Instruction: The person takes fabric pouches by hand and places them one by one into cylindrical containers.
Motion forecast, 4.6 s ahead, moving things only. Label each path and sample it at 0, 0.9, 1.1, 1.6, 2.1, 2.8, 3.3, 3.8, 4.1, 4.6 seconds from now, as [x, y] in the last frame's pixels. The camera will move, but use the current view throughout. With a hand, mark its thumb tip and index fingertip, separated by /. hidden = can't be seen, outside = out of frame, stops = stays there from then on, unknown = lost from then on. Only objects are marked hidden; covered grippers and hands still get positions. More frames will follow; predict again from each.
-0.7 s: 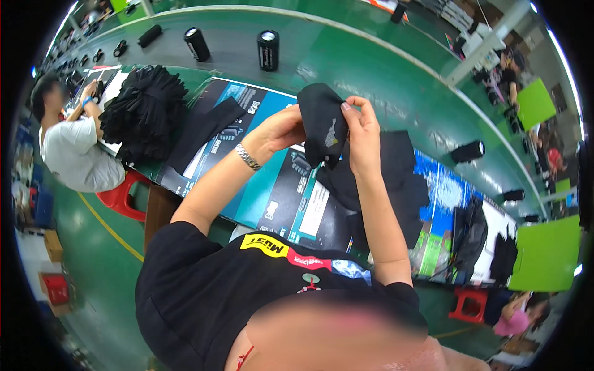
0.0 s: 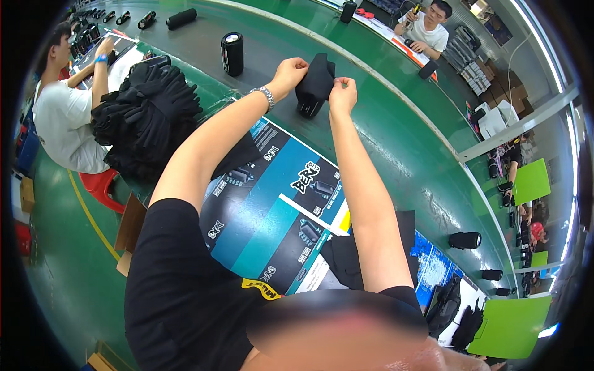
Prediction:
black fabric pouch: [316, 79] [332, 107] [327, 111] [341, 118] [371, 121] [389, 145] [411, 154] [403, 154] [404, 169] [401, 169]
black cylindrical speaker: [310, 100] [329, 115] [328, 109] [346, 114] [378, 121] [396, 151] [407, 163] [403, 163] [409, 168] [404, 168]
left hand: [309, 67]/[310, 67] [333, 87]/[335, 94] [324, 88]/[323, 93] [330, 77]/[344, 92] [334, 89]/[371, 94] [361, 105]/[360, 106] [398, 134]/[394, 129] [392, 109]/[401, 126] [393, 129]/[398, 145] [385, 134]/[388, 146]
right hand: [336, 77]/[339, 79] [336, 103]/[336, 105] [336, 105]/[332, 109] [344, 120]/[342, 120] [390, 130]/[369, 123] [367, 134]/[393, 129] [384, 136]/[393, 140] [431, 140]/[404, 132] [406, 142]/[393, 142] [407, 153]/[404, 158]

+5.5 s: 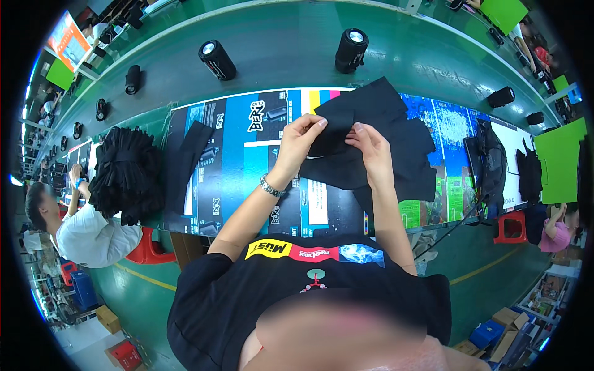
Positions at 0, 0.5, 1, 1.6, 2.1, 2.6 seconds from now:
black fabric pouch: [334, 130] [327, 133] [338, 124] [343, 134] [335, 160] [333, 159]
left hand: [323, 122]/[326, 123] [318, 117]/[327, 120] [314, 125]/[309, 118] [322, 130]/[332, 127] [331, 141]/[332, 153] [319, 131]/[325, 138]
right hand: [356, 127]/[351, 126] [339, 128]/[337, 122] [357, 130]/[361, 133] [361, 125]/[362, 115] [347, 144]/[343, 148] [344, 138]/[334, 136]

